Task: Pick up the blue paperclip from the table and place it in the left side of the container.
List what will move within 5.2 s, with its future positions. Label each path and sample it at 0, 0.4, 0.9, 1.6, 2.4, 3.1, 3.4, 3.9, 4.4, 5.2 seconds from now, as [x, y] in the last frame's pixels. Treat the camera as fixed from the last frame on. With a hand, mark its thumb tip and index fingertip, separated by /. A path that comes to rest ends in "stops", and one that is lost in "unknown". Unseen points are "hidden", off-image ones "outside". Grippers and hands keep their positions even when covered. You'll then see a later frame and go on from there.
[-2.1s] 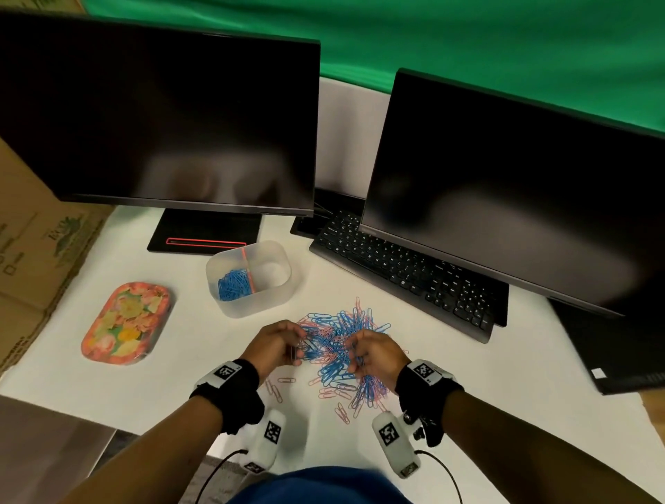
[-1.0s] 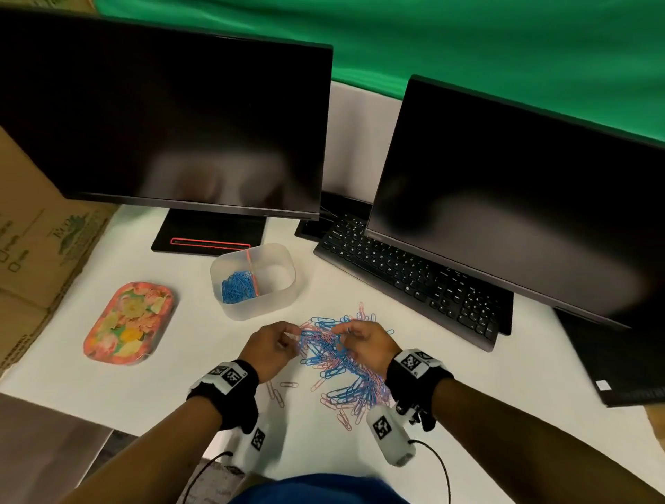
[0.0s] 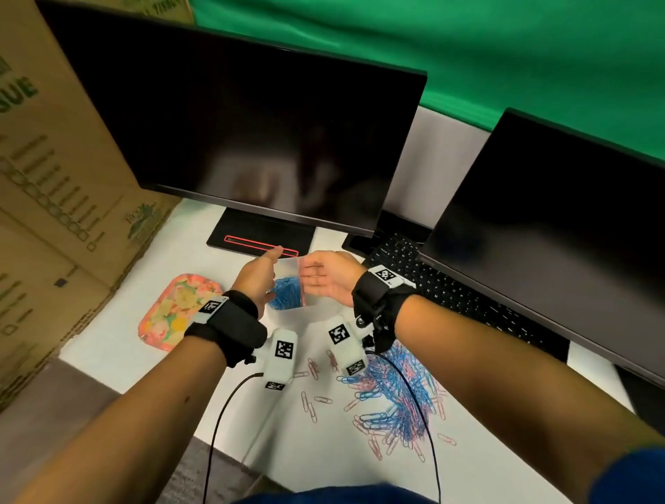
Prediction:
bunch of blue paperclips: hidden hidden hidden hidden hidden [429, 344] [437, 333] [437, 338] [432, 329] [385, 270]
left hand: [281, 249]/[280, 258] [345, 321]/[352, 324] [348, 351]/[346, 352] [341, 354]/[346, 346] [331, 350]/[342, 344] [349, 356]/[354, 346] [354, 358]/[357, 351] [355, 362]/[357, 358] [345, 364]/[348, 361] [316, 311]/[318, 316]
right hand: [303, 264]/[301, 270] [397, 327]/[385, 332] [416, 376]/[409, 380] [403, 372]/[401, 367] [424, 362]/[414, 350] [431, 333]/[426, 318] [437, 314]/[430, 300] [436, 323]/[429, 308] [428, 311]/[420, 295] [380, 246]/[372, 230]

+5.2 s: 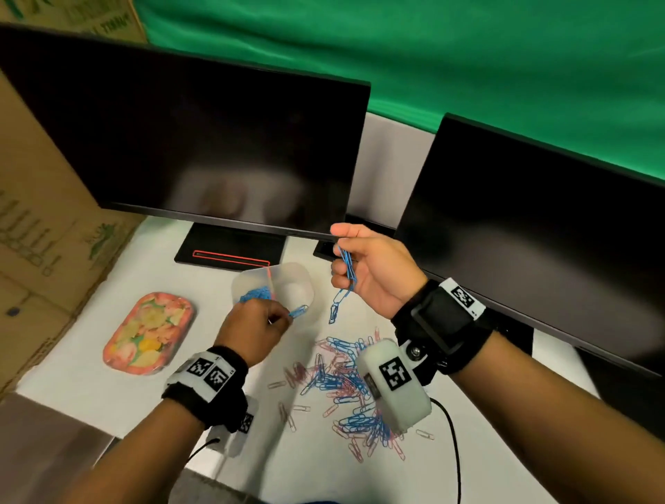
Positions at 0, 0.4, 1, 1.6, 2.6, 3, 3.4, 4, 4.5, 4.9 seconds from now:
bunch of blue paperclips: [347, 272] [258, 246] hidden hidden hidden hidden hidden hidden hidden hidden
bunch of blue paperclips: hidden hidden hidden hidden hidden hidden hidden [340, 354] [325, 350] [298, 359]
left hand: [287, 318]/[289, 324] [236, 302]/[242, 297] [274, 330]/[280, 327] [305, 391]/[302, 377] [312, 374]/[319, 371] [316, 346]/[319, 341] [332, 349]/[326, 349] [339, 359]/[335, 358] [326, 320]/[347, 332] [306, 337]/[310, 347]
right hand: [340, 250]/[331, 234] [252, 222]/[237, 210] [339, 282]/[327, 277] [363, 414]/[357, 405] [383, 378]/[371, 372] [390, 375]/[381, 370] [389, 369]/[381, 364] [341, 354]/[344, 354] [329, 331]/[324, 322] [355, 364]/[343, 361]

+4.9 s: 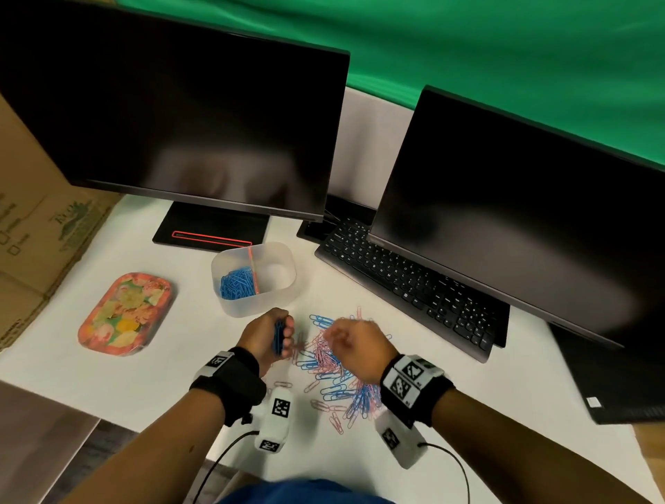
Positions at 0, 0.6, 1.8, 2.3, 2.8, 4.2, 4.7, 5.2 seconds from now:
bunch of blue paperclips: [279, 337] hidden [254, 297] [221, 278] hidden hidden hidden hidden
left hand: [287, 315]/[291, 324] [291, 328]/[285, 343] [277, 297]/[272, 310] [240, 279]/[237, 293] [233, 263]/[228, 270] [302, 364]/[301, 364] [287, 357]/[300, 347] [290, 352]/[295, 341]
right hand: [335, 340]/[324, 338] [341, 384]/[339, 388] [301, 339]/[296, 331] [301, 319]/[292, 317] [238, 258]/[239, 257] [345, 392]/[335, 389] [345, 393]/[329, 382] [343, 398]/[327, 388]

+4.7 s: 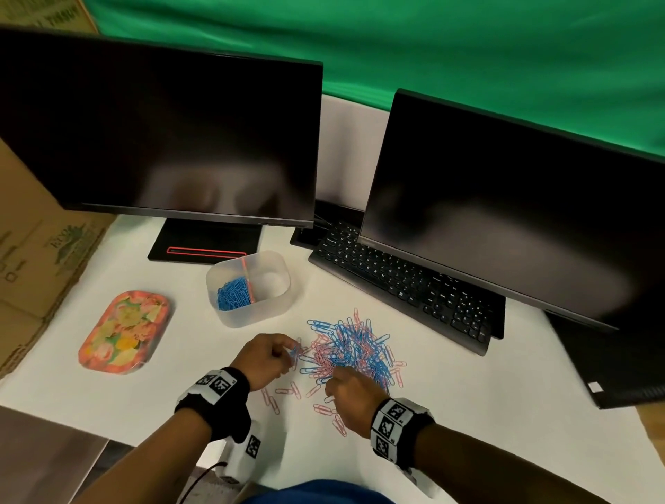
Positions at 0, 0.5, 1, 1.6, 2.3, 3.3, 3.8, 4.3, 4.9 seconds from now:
left hand: [286, 363]/[299, 352] [289, 358]/[293, 346] [303, 370]/[306, 369] [291, 368]/[296, 368] [267, 315]/[273, 331] [262, 285]/[268, 285] [306, 358]/[313, 352] [302, 363]/[306, 361] [294, 361]/[307, 346]
right hand: [346, 395]/[330, 386] [344, 400]/[328, 392] [353, 364]/[346, 362] [342, 384]/[331, 382] [316, 373]/[313, 374] [301, 291]/[289, 289] [391, 357]/[384, 362] [376, 428]/[361, 418] [385, 372]/[380, 363]

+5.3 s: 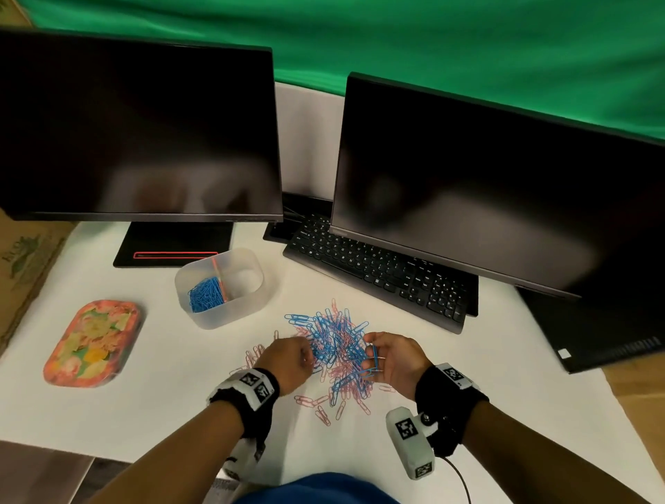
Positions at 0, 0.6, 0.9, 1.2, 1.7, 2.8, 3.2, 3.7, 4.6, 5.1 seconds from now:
bunch of blue paperclips: [375, 358] [367, 357] [363, 356] [359, 355] [264, 311] [220, 286] hidden hidden hidden hidden
bunch of blue paperclips: hidden hidden hidden hidden [207, 312] [183, 294] hidden hidden hidden hidden
left hand: [307, 363]/[310, 364] [300, 370]/[304, 371] [307, 376]/[307, 376] [303, 360]/[305, 363] [211, 299]/[220, 289] [184, 276]/[188, 276] [177, 265]/[185, 264] [267, 356]/[278, 356] [289, 352]/[296, 354] [314, 345]/[317, 337]
right hand: [373, 345]/[363, 342] [348, 378]/[343, 375] [355, 374]/[351, 371] [349, 358]/[344, 365] [248, 301]/[245, 304] [210, 274]/[208, 278] [188, 260]/[198, 256] [305, 335]/[303, 344] [351, 392]/[349, 390] [354, 362]/[345, 353]

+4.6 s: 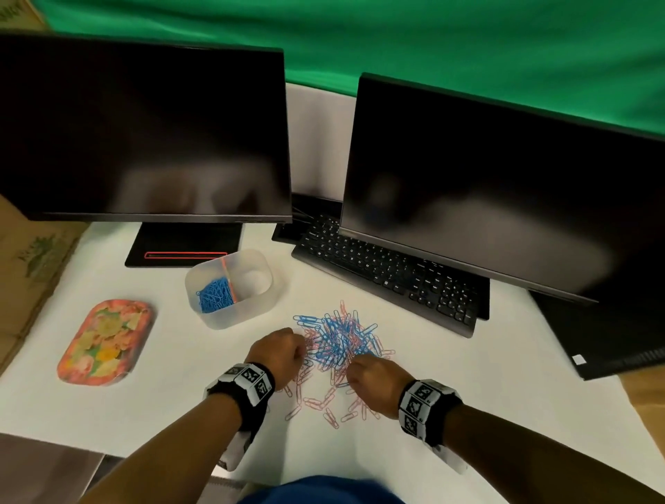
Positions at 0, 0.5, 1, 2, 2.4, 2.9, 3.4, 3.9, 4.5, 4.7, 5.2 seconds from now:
bunch of blue paperclips: hidden hidden hidden [282, 346] [261, 332] [233, 314] [204, 294] hidden hidden hidden hidden
bunch of blue paperclips: hidden hidden hidden hidden [342, 346] [333, 326] [244, 294] hidden hidden hidden hidden
left hand: [298, 354]/[305, 356] [322, 347]/[326, 339] [322, 350]/[326, 350] [289, 321]/[298, 336] [300, 360]/[305, 359] [296, 334]/[301, 322] [203, 271]/[213, 276] [221, 267]/[229, 264] [344, 372]/[362, 357] [335, 377]/[349, 371] [340, 366]/[342, 361]
right hand: [360, 395]/[358, 393] [363, 365]/[354, 355] [355, 353]/[345, 354] [332, 350]/[330, 351] [337, 353]/[333, 355] [330, 322]/[327, 323] [232, 289]/[223, 290] [265, 268]/[258, 265] [369, 385]/[369, 364] [364, 396]/[368, 350] [374, 372]/[371, 377]

